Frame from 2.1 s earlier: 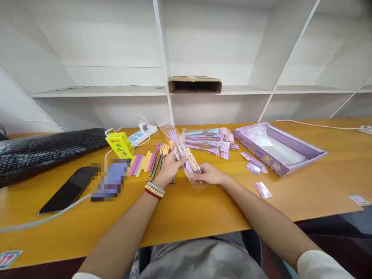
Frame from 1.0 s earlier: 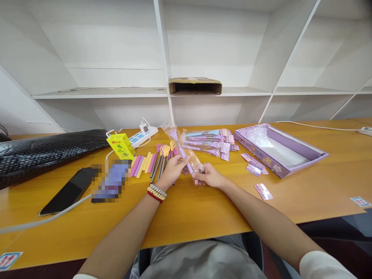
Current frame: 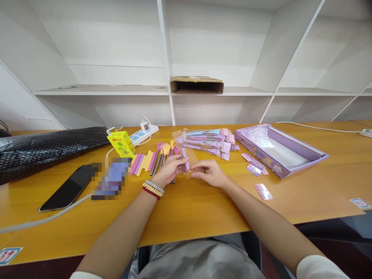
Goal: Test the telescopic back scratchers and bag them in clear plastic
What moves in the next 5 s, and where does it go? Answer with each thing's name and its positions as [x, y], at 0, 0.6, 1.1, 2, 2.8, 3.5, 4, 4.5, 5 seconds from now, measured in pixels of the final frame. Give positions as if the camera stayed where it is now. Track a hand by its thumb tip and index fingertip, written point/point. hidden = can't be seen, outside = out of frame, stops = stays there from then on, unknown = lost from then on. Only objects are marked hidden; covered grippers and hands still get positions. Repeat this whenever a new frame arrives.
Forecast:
purple back scratcher in clear plastic bag: [184, 153] [181, 146] [182, 147] [189, 144] [196, 144] [192, 143] [195, 141] [196, 143] [197, 144]
left hand: [189, 160]/[189, 162] [189, 156]/[189, 154] [194, 164]/[190, 151] [195, 172]/[196, 155] [196, 170]/[198, 163] [196, 171]/[196, 160] [197, 171]/[197, 161] stops
right hand: [192, 176]/[190, 170] [196, 164]/[197, 167] [195, 164]/[199, 169] [194, 168]/[197, 178] [196, 168]/[199, 178] [194, 170]/[201, 178] [197, 171]/[196, 166] [198, 171]/[199, 159] [197, 170]/[199, 158]

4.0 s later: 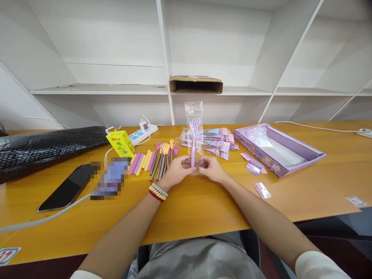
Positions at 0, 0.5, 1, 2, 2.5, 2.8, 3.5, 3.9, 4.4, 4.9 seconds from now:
purple back scratcher in clear plastic bag: [194, 140] [196, 142] [196, 143] [196, 142] [195, 141] [195, 141] [196, 140] [186, 138] [198, 152] [199, 154]
left hand: [196, 170]/[196, 160] [198, 171]/[198, 161] [199, 170]/[198, 162] [199, 170]/[199, 160] [199, 170]/[199, 160] [198, 169]/[198, 158] [199, 170]/[200, 159] [191, 166]/[191, 156] [198, 176]/[200, 167] [196, 166]/[197, 168]
right hand: [196, 170]/[196, 165] [197, 170]/[198, 159] [196, 170]/[198, 157] [199, 170]/[199, 156] [200, 169]/[203, 156] [202, 169]/[206, 157] [203, 169]/[208, 157] [208, 164]/[210, 152] [204, 156]/[203, 154] [204, 156]/[204, 156]

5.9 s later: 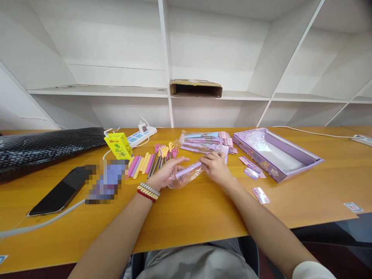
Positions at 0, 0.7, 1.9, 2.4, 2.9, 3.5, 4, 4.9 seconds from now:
purple back scratcher in clear plastic bag: [196, 166] [202, 159] [193, 162] [193, 161] [194, 155] stops
pink and purple label card: [245, 160] [245, 160] [242, 161] [239, 154] [224, 150] [218, 148] [220, 150] [224, 149]
left hand: [185, 159]/[191, 161] [185, 159]/[185, 157] [172, 154]/[169, 151] [172, 155]/[169, 153] [170, 152]/[167, 150] [171, 152]/[169, 150] [171, 151]/[168, 149] [168, 150]/[165, 148]
right hand: [202, 163]/[199, 161] [208, 158]/[205, 154] [239, 159]/[242, 156] [238, 153]/[236, 153] [224, 148]/[229, 145] [219, 150]/[220, 155] [222, 150]/[224, 153] [225, 148]/[230, 145]

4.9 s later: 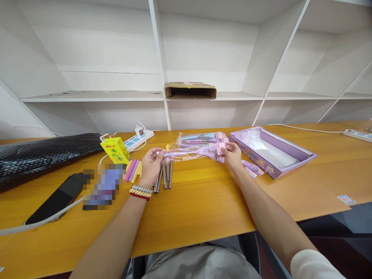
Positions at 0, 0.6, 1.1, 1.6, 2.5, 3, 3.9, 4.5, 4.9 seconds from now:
pink and purple label card: [220, 149] [220, 150] [218, 149] [217, 151] [214, 152] stops
right hand: [221, 148]/[226, 144] [221, 148]/[224, 146] [219, 148]/[221, 149] [218, 151]/[221, 148] [217, 155]/[219, 151] [217, 154]/[218, 153] [217, 151]/[216, 153] [216, 151]/[215, 150] [215, 154]/[217, 155]

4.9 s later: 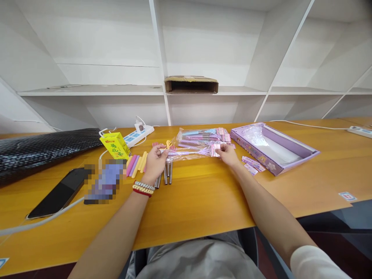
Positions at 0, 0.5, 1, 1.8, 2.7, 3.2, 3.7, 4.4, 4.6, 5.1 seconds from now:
purple back scratcher in clear plastic bag: [193, 153] [201, 136] stops
pink and purple label card: [215, 150] [222, 136] stops
metal back scratcher with yellow claw: [168, 159] [168, 159] [168, 159] [168, 159] [168, 159] [168, 159] [167, 155] [191, 151] [204, 159] [200, 162]
left hand: [169, 151]/[166, 148] [180, 134]/[179, 132] [184, 134]/[184, 131] [194, 149]/[196, 146] [185, 168]/[181, 169] [173, 164]/[167, 162] [171, 161]/[167, 164] [186, 162]/[182, 163] [194, 170]/[191, 169] [153, 156]/[148, 156]
right hand: [215, 150]/[218, 152] [224, 137]/[224, 139] [222, 137]/[226, 132] [218, 144]/[219, 138] [205, 161]/[202, 161] [201, 167]/[200, 167] [201, 167]/[200, 167] [197, 163]/[197, 164] [197, 161]/[199, 171] [198, 157]/[201, 168]

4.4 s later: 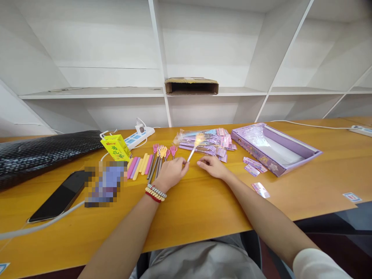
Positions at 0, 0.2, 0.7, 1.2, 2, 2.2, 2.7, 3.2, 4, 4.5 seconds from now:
metal back scratcher with yellow claw: [192, 153] [206, 160] [201, 163] [201, 163] [201, 164] [201, 164] [204, 159] [211, 152] [210, 154] [207, 155]
yellow handle grip: [145, 164] [145, 164] hidden hidden hidden hidden [175, 155] [183, 160] [182, 165] [177, 163]
left hand: [188, 163]/[184, 164] [196, 172]/[193, 170] [154, 158]/[149, 157] [155, 156]/[153, 158] [155, 156]/[151, 158] [153, 156]/[152, 155] [175, 156]/[177, 146] [185, 163]/[188, 157] [188, 167]/[190, 160] [184, 163]/[186, 161]
right hand: [198, 164]/[199, 166] [198, 162]/[201, 172] [199, 158]/[203, 169] [198, 159]/[202, 170] [198, 160]/[202, 170] [198, 160]/[202, 170] [204, 153]/[205, 164] [213, 146]/[210, 154] [209, 150]/[209, 161] [218, 144]/[207, 151]

